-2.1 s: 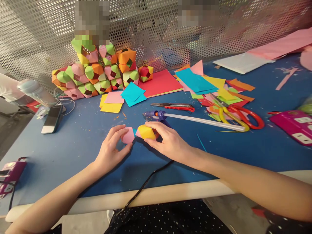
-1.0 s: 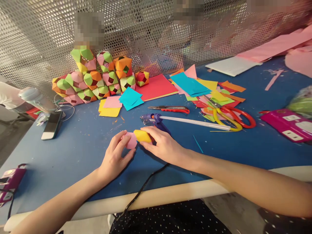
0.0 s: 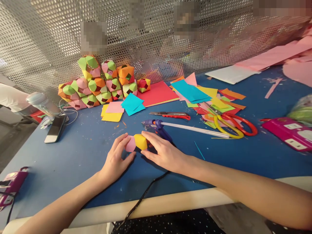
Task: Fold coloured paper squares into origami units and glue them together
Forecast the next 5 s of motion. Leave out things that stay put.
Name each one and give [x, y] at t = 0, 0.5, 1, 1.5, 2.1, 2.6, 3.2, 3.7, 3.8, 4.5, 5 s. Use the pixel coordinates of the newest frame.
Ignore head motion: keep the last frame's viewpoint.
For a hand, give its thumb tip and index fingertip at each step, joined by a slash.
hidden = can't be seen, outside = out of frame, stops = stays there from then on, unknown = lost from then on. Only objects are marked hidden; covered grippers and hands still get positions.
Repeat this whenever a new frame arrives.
pink and yellow origami piece: [136, 142] [125, 129] [146, 95] [155, 96] stops
blue hot glue gun: [156, 125] [156, 125] [156, 125] [156, 125] [155, 125] [151, 126] [94, 120] [86, 121] stops
left hand: [132, 152]/[132, 138] [123, 135]/[120, 125] [145, 97]/[142, 91] [143, 97]/[141, 92] [129, 111]/[128, 107] [132, 158]/[134, 153] [124, 198]/[125, 193] [57, 172]/[65, 170] [59, 171]/[64, 172] [118, 133]/[119, 131] [118, 118]/[119, 117]
right hand: [144, 152]/[140, 134] [162, 165]/[150, 156] [165, 174]/[156, 169] [178, 163]/[173, 162] [161, 137]/[159, 131] [155, 137]/[152, 134] [92, 131]/[98, 131] [82, 129]/[89, 128] [83, 128]/[89, 127] [129, 117]/[126, 116] [122, 114]/[120, 114]

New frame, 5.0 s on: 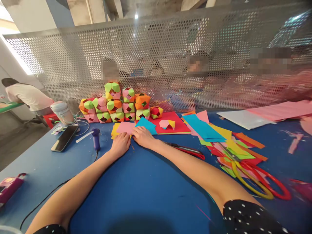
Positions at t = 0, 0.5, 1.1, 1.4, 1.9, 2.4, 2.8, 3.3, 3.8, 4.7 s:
pink paper square: [126, 127] [127, 128] [127, 130] [133, 139] [146, 153] [146, 154] [146, 153] [149, 153] [152, 155] [153, 163]
red utility knife: [188, 151] [188, 151] [188, 151] [188, 151] [177, 146] [184, 135] [215, 137] [226, 157] [218, 153] [218, 153]
left hand: [130, 139]/[130, 138] [130, 139]/[129, 140] [122, 135]/[122, 130] [119, 128]/[123, 128] [141, 146]/[140, 139] [141, 146]/[141, 141] [142, 145]/[142, 140] [143, 145]/[142, 139] [145, 150]/[145, 143] [140, 150]/[144, 147]
right hand: [134, 136]/[132, 134] [132, 131]/[131, 134] [131, 127]/[132, 131] [146, 130]/[146, 134] [171, 152]/[168, 141] [186, 138]/[181, 135] [215, 142]/[215, 139] [207, 144]/[214, 144] [159, 147]/[160, 149] [162, 158]/[157, 159]

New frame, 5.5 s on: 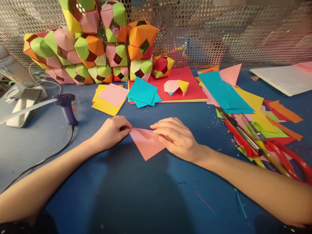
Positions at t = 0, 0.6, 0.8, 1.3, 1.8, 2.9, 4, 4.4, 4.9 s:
left hand: [129, 129]/[132, 132] [131, 131]/[132, 132] [130, 131]/[132, 133] [130, 131]/[132, 133] [130, 131]/[132, 132] [148, 154]/[146, 160] [141, 150]/[139, 144] [140, 150]/[139, 141] [142, 149]/[141, 139]
right hand: [158, 135]/[153, 135] [155, 153]/[151, 153] [155, 153]/[152, 154] [156, 154]/[153, 154] [156, 156]/[152, 154] [164, 166]/[151, 157] [151, 148]/[152, 152] [148, 141]/[143, 138] [190, 147]/[190, 155]

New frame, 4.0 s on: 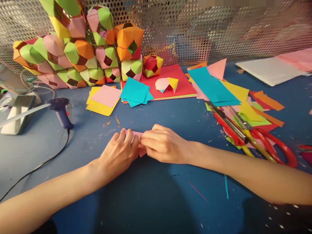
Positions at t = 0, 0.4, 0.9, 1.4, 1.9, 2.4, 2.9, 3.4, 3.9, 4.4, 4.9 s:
pink paper square: [139, 142] [141, 144] [146, 142] [144, 143] [141, 141] [142, 137] [145, 134] [143, 132] [143, 133] [142, 138] [139, 137]
left hand: [136, 148]/[134, 142] [135, 147]/[133, 140] [137, 147]/[135, 137] [135, 146]/[141, 137] [130, 139]/[129, 139] [133, 135]/[135, 131] [134, 132]/[136, 129] [133, 134]/[126, 133] [129, 126]/[129, 128] [128, 128]/[133, 129] [125, 125]/[129, 128]
right hand: [144, 145]/[147, 148] [142, 138]/[138, 136] [181, 141]/[182, 149] [154, 138]/[151, 140] [159, 143]/[158, 146] [154, 123]/[146, 124] [155, 125]/[148, 111] [148, 129]/[146, 111] [150, 129]/[145, 124] [147, 135]/[143, 129] [149, 134]/[144, 135]

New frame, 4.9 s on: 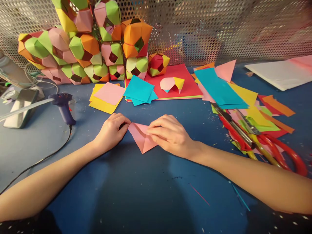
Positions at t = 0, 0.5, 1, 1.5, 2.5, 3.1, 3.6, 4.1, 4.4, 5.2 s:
pink paper square: [142, 136] [140, 138] [142, 139] [141, 139] [151, 136] [145, 138] [144, 141] [148, 139] [148, 138] [150, 139]
left hand: [128, 124]/[131, 126] [126, 125]/[131, 128] [127, 126]/[131, 128] [127, 126]/[131, 128] [151, 157]/[156, 153] [144, 144]/[137, 140] [147, 148]/[140, 139] [141, 146]/[135, 139] [143, 147]/[134, 140] [145, 150]/[145, 132]
right hand: [152, 134]/[147, 135] [148, 148]/[148, 149] [150, 149]/[150, 151] [150, 150]/[153, 153] [153, 168]/[152, 160] [154, 155]/[148, 152] [155, 142]/[145, 134] [181, 144]/[178, 148] [177, 135]/[176, 139] [163, 121]/[156, 121]

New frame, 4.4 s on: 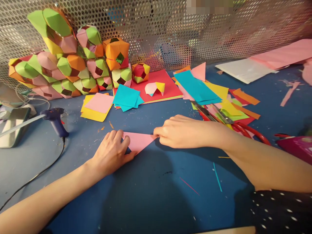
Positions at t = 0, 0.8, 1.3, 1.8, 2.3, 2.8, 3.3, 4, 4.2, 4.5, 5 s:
pink paper square: [138, 141] [140, 141] [136, 128] [133, 128] [129, 130] [130, 130] [132, 144] [135, 147] [137, 148] [139, 152] [140, 153]
left hand: [134, 150]/[126, 145] [136, 152]/[135, 136] [124, 131]/[124, 134] [125, 130]/[125, 124] [122, 136]/[122, 127] [122, 138]/[123, 128] [128, 139]/[128, 127] [124, 152]/[135, 136] [125, 151]/[137, 137] [125, 152]/[140, 143] [125, 156]/[137, 147]
right hand: [163, 135]/[163, 138] [149, 123]/[143, 124] [143, 129]/[139, 107] [140, 126]/[137, 115] [135, 127]/[134, 118] [135, 127]/[134, 119] [137, 141]/[132, 136] [143, 144]/[134, 137] [144, 143]/[132, 134] [143, 143]/[133, 138] [151, 140]/[141, 138]

